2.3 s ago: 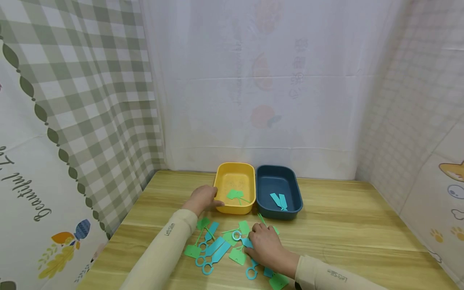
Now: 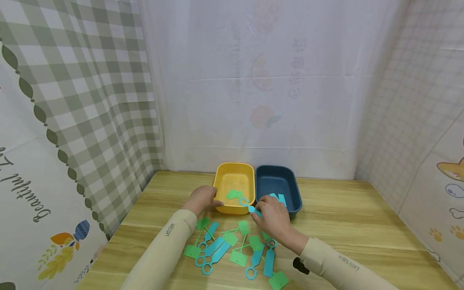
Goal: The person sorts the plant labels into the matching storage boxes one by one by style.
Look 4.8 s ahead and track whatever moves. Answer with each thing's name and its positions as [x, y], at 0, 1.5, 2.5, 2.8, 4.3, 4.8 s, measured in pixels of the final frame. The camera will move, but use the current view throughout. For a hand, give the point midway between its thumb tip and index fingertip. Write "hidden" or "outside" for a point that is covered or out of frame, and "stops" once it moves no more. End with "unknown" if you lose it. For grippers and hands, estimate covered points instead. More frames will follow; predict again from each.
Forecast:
blue ring plant label: [253, 210] [277, 188] [275, 198] stops
green T-shaped plant label: [278, 281] [278, 281] [278, 281] [278, 281] [277, 280] [284, 264]
right hand: [259, 215] [283, 191] [281, 199] [280, 201] [282, 271] [293, 271]

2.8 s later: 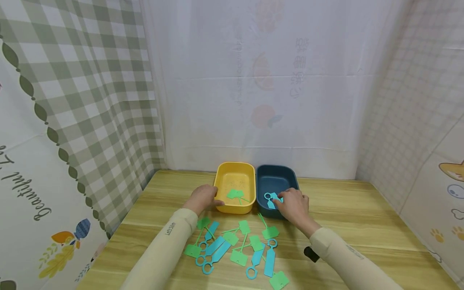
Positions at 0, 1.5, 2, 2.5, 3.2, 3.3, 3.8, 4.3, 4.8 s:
green T-shaped plant label: [279, 281] [278, 280] [284, 264] [284, 260] [294, 261] [297, 260] [305, 256] [296, 250] [285, 241]
right hand: [281, 201] [283, 271] [294, 271] [290, 266] [300, 266] [303, 266] [313, 261] [304, 255] [293, 246]

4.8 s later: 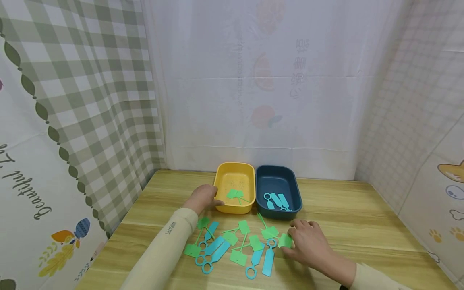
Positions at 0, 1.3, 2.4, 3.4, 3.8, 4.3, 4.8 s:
green T-shaped plant label: [285, 241] [251, 201] [240, 202] stops
right hand: [292, 246] [258, 206] [251, 197] [268, 239] [275, 254] [276, 254] [280, 256]

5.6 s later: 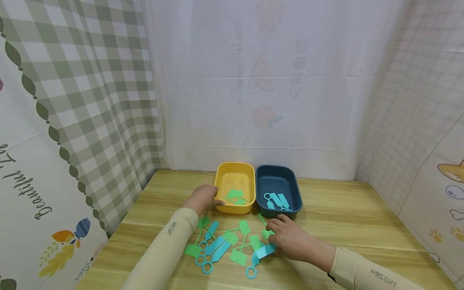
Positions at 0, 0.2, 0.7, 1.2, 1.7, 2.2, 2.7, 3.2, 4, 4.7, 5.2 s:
blue ring plant label: [268, 250] [267, 247] [265, 233] [268, 210] [274, 194] [281, 186] [282, 201] stops
right hand: [279, 250] [280, 248] [279, 236] [281, 216] [286, 200] [290, 194] [292, 193] [298, 196] [301, 207] stops

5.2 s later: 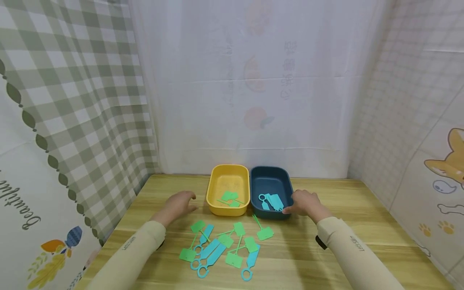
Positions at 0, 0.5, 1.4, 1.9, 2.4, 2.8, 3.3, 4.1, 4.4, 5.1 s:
green T-shaped plant label: [197, 227] [197, 227] [197, 226] [197, 227] [195, 228] [195, 228] [194, 227] [194, 205] [201, 200] [214, 192]
left hand: [201, 206] [197, 225] [198, 227] [199, 229] [197, 231] [196, 232] [195, 231] [196, 210] [203, 205] [217, 197]

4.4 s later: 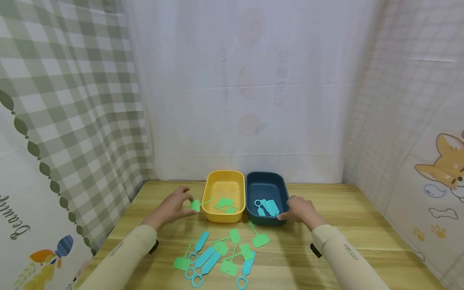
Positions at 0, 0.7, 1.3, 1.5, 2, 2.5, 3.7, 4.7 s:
green T-shaped plant label: [196, 205] [210, 198] [221, 203] stops
green T-shaped plant label: [182, 263] [182, 263] [182, 263] [182, 263] [182, 263] [182, 263] [181, 262] [172, 235]
left hand: [198, 211] [213, 202] [218, 206] [216, 206] [204, 205] [198, 219] [194, 244] [172, 237]

